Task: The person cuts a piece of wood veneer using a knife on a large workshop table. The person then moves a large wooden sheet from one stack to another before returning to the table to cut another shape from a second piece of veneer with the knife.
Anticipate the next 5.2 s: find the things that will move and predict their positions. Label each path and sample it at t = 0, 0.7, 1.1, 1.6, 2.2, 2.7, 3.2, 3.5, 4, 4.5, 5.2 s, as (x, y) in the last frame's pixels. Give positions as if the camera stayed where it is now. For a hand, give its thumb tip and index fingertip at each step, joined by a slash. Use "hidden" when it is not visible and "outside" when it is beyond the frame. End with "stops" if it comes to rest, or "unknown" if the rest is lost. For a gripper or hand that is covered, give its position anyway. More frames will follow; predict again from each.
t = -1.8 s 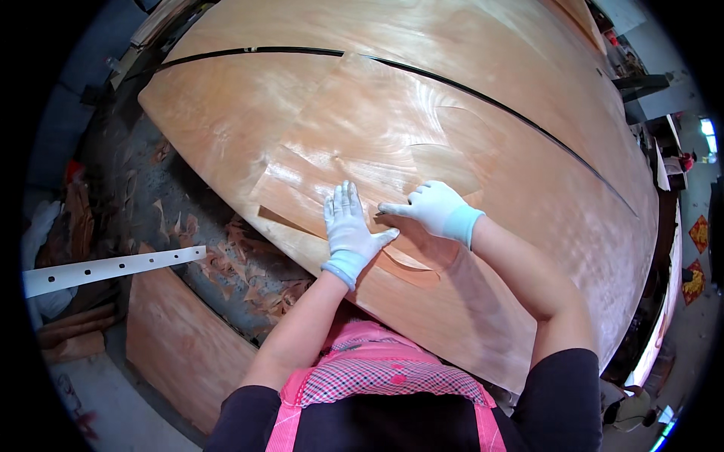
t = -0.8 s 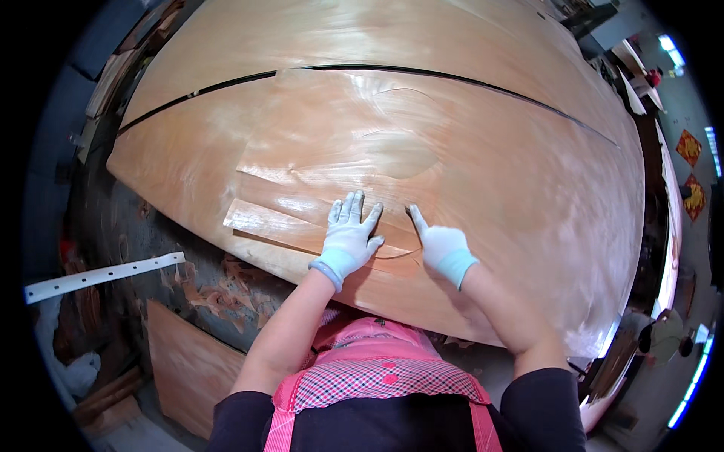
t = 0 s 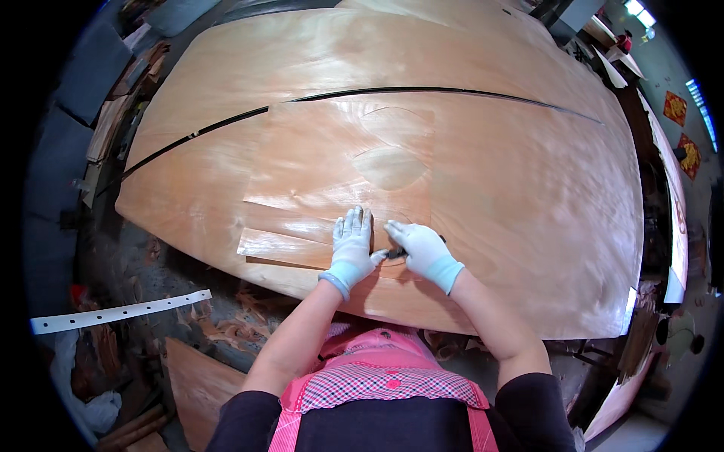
black utility knife: (407, 250) (414, 268) (413, 267) (394, 262) (383, 236) stops
small veneer sheet with cutouts: (334, 181) (334, 185) (320, 117) (337, 127) stops
long white perforated tape: (124, 312) (124, 312) (124, 312) (124, 312) (124, 312) (124, 312) (124, 312) (124, 312) (124, 312) (83, 147) (127, 301)
left hand: (384, 252)/(365, 209) (288, 246)/(288, 236) (268, 113)/(267, 99) (365, 244)/(373, 229) (369, 250)/(371, 228) (368, 254)/(371, 227) (367, 255)/(370, 229) (335, 260)/(332, 241) (269, 293)/(266, 281) (231, 296)/(222, 283) (322, 290)/(332, 294)
right hand: (404, 247)/(390, 225) (392, 277)/(374, 255) (394, 273)/(375, 255) (398, 270)/(379, 247) (382, 249)/(390, 225) (395, 258)/(388, 233) (388, 258)/(386, 231) (394, 245)/(393, 222) (199, 285)/(175, 228) (228, 296)/(227, 293) (345, 300)/(329, 279)

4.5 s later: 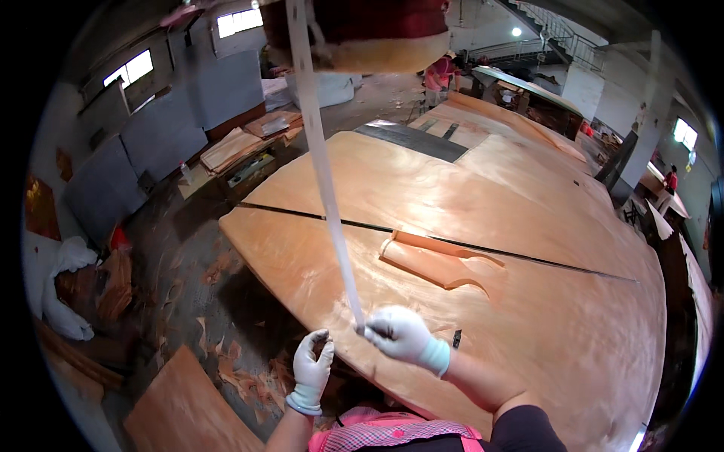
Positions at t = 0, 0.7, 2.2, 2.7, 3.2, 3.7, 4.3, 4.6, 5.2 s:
black utility knife: (457, 340) (457, 340) (457, 340) (457, 340) (457, 340) (457, 340) (457, 340) (454, 353) (452, 355)
long white perforated tape: (325, 181) (364, 292) stops
short white tape piece: hidden (410, 367) (421, 340) stops
short white tape piece: hidden hidden hidden hidden hidden (421, 358) (430, 351) (429, 351) (437, 371)
left hand: (331, 344)/(326, 333) (401, 370)/(403, 377) (385, 345)/(376, 351) (460, 374)/(462, 380) (459, 382)/(461, 390) (424, 369)/(424, 374) (429, 356)/(431, 362) (429, 355)/(431, 360) (435, 373)/(433, 384)
right hand: (365, 335)/(362, 333) (418, 380)/(411, 363) (428, 359)/(413, 348) (462, 395)/(458, 389) (486, 391)/(468, 373) (472, 390)/(459, 371) (448, 382)/(439, 369) (450, 388)/(443, 369) (452, 395)/(443, 372)

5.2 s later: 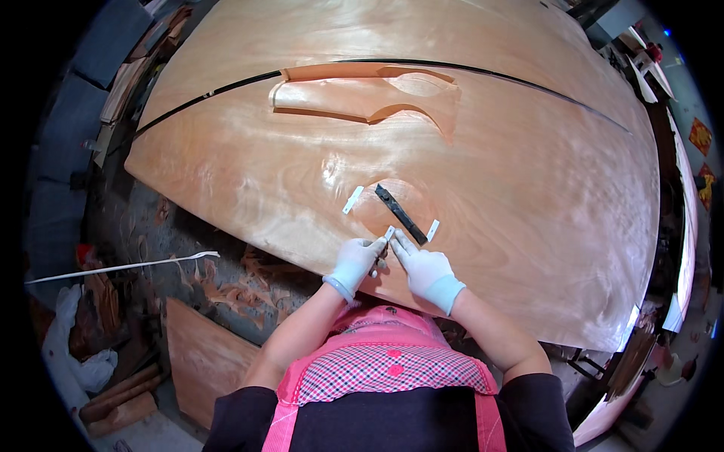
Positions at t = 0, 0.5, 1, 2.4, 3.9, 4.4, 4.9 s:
black utility knife: (400, 215) (400, 215) (400, 215) (385, 208) (156, 233) (126, 174) (146, 142)
small veneer sheet with cutouts: (362, 96) (362, 96) (362, 96) (360, 96) (84, 272) (57, 210) (59, 147)
left hand: (385, 241)/(387, 256) (380, 248)/(381, 262) (343, 243)/(334, 250) (301, 112)/(303, 91) (116, 317)/(110, 315) (79, 255)/(76, 255) (75, 156)/(73, 151)
right hand: (414, 268)/(395, 237) (410, 267)/(388, 238) (409, 273)/(379, 248) (392, 226)/(397, 212) (156, 237)/(157, 235) (125, 180)/(125, 175) (149, 136)/(153, 131)

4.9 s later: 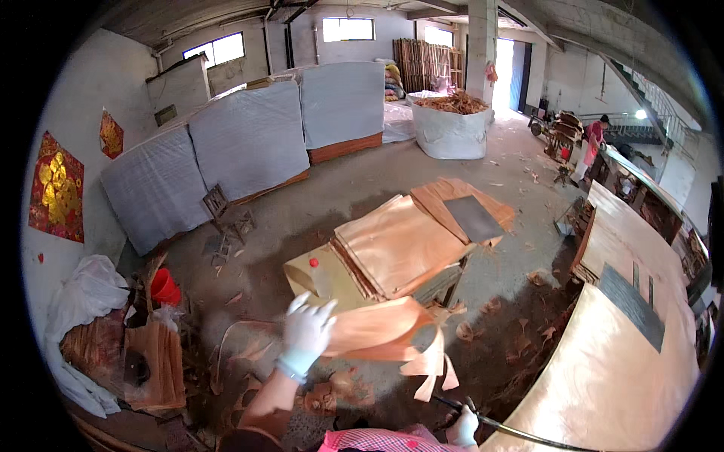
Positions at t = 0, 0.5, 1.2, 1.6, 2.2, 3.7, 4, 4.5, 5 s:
black utility knife: (450, 405) (526, 379) (576, 335) (611, 316) outside outside hidden hidden hidden
small veneer sheet with cutouts: (379, 331) (427, 234) (507, 190) (507, 190) hidden hidden hidden hidden hidden
large veneer sheet: (617, 401) (617, 401) (617, 401) (617, 439) outside hidden hidden hidden hidden
long black rod: (532, 438) (532, 438) (592, 391) (596, 393) (517, 367) outside outside outside outside
left hand: (331, 320)/(331, 304) (374, 231)/(372, 222) (496, 324)/(492, 328) (513, 327)/(505, 326) (525, 354)/(514, 358) outside outside outside outside
right hand: (463, 406)/(466, 397) (520, 375)/(522, 369) (565, 309)/(578, 303) (606, 314)/(613, 312) outside outside unknown

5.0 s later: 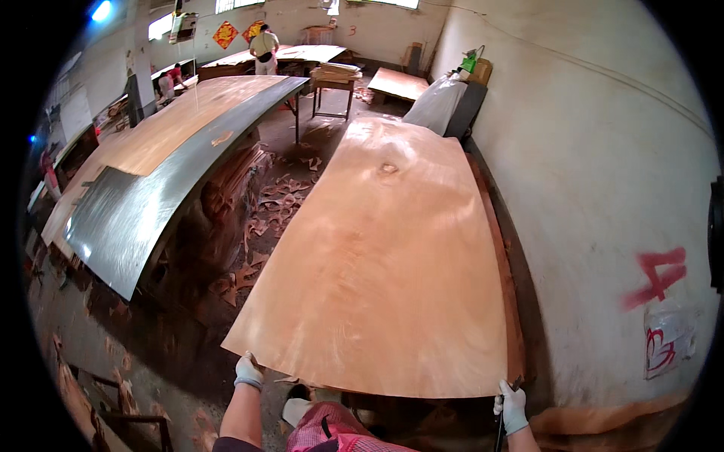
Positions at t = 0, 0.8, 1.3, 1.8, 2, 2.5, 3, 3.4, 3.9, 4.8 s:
black utility knife: (511, 390) (509, 373) (488, 393) (486, 394) (483, 402) (483, 402) (476, 410) (499, 415) (526, 419) (424, 412)
large veneer sheet: (385, 243) (412, 257) (406, 294) (394, 313) (394, 320) (395, 313) (410, 287) (430, 287) (439, 289) (421, 270)
long black rod: (500, 435) (492, 420) (488, 413) (482, 412) (481, 417) (481, 419) (484, 404) (472, 422) (520, 353) (430, 301)
left hand: (245, 351)/(250, 349) (305, 364)/(307, 362) (322, 384)/(324, 386) (329, 391)/(333, 397) (328, 392)/(327, 398) (322, 393)/(322, 398) (411, 397)/(405, 385) (402, 397)/(398, 384) (401, 389)/(391, 383) (401, 420)/(401, 426)
right hand: (501, 381)/(502, 392) (500, 370)/(500, 377) (492, 378)/(487, 388) (485, 381)/(482, 385) (486, 386)/(483, 390) (487, 391)/(486, 390) (480, 403)/(482, 400) (468, 428)/(470, 437) (522, 416)/(524, 424) (418, 406)/(417, 414)

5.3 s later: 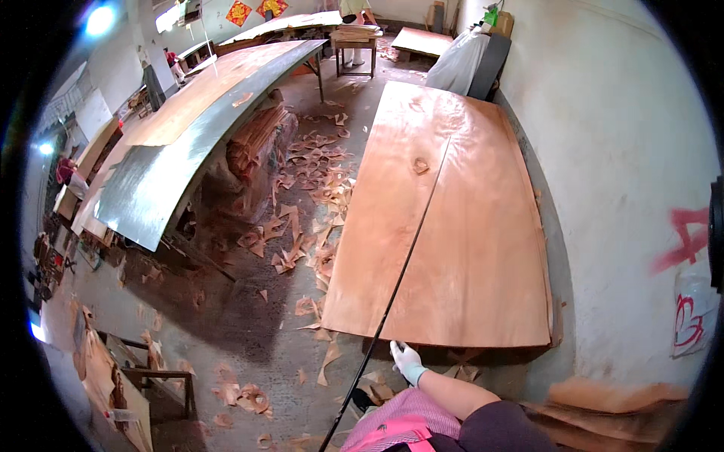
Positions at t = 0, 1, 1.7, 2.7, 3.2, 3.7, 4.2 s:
black utility knife: (399, 348) hidden hidden hidden (186, 166) (180, 152) (173, 138)
long black rod: (402, 277) (383, 272) (333, 273) (182, 176) (176, 177) (167, 179) (157, 194)
large veneer sheet: (198, 96) (198, 96) (198, 96) (198, 96) (198, 96) (197, 110) (193, 112)
left hand: (289, 418)/(285, 426) (272, 399)/(268, 409) (266, 396)/(264, 407) (180, 312)/(185, 328) (168, 278)/(174, 294) (168, 251)/(174, 266) (174, 258)/(180, 268)
right hand: (390, 342)/(393, 343) (346, 353)/(345, 367) (318, 367)/(323, 378) (183, 263)/(186, 272) (183, 172)/(186, 172) (181, 149)/(181, 143) (171, 138)/(173, 140)

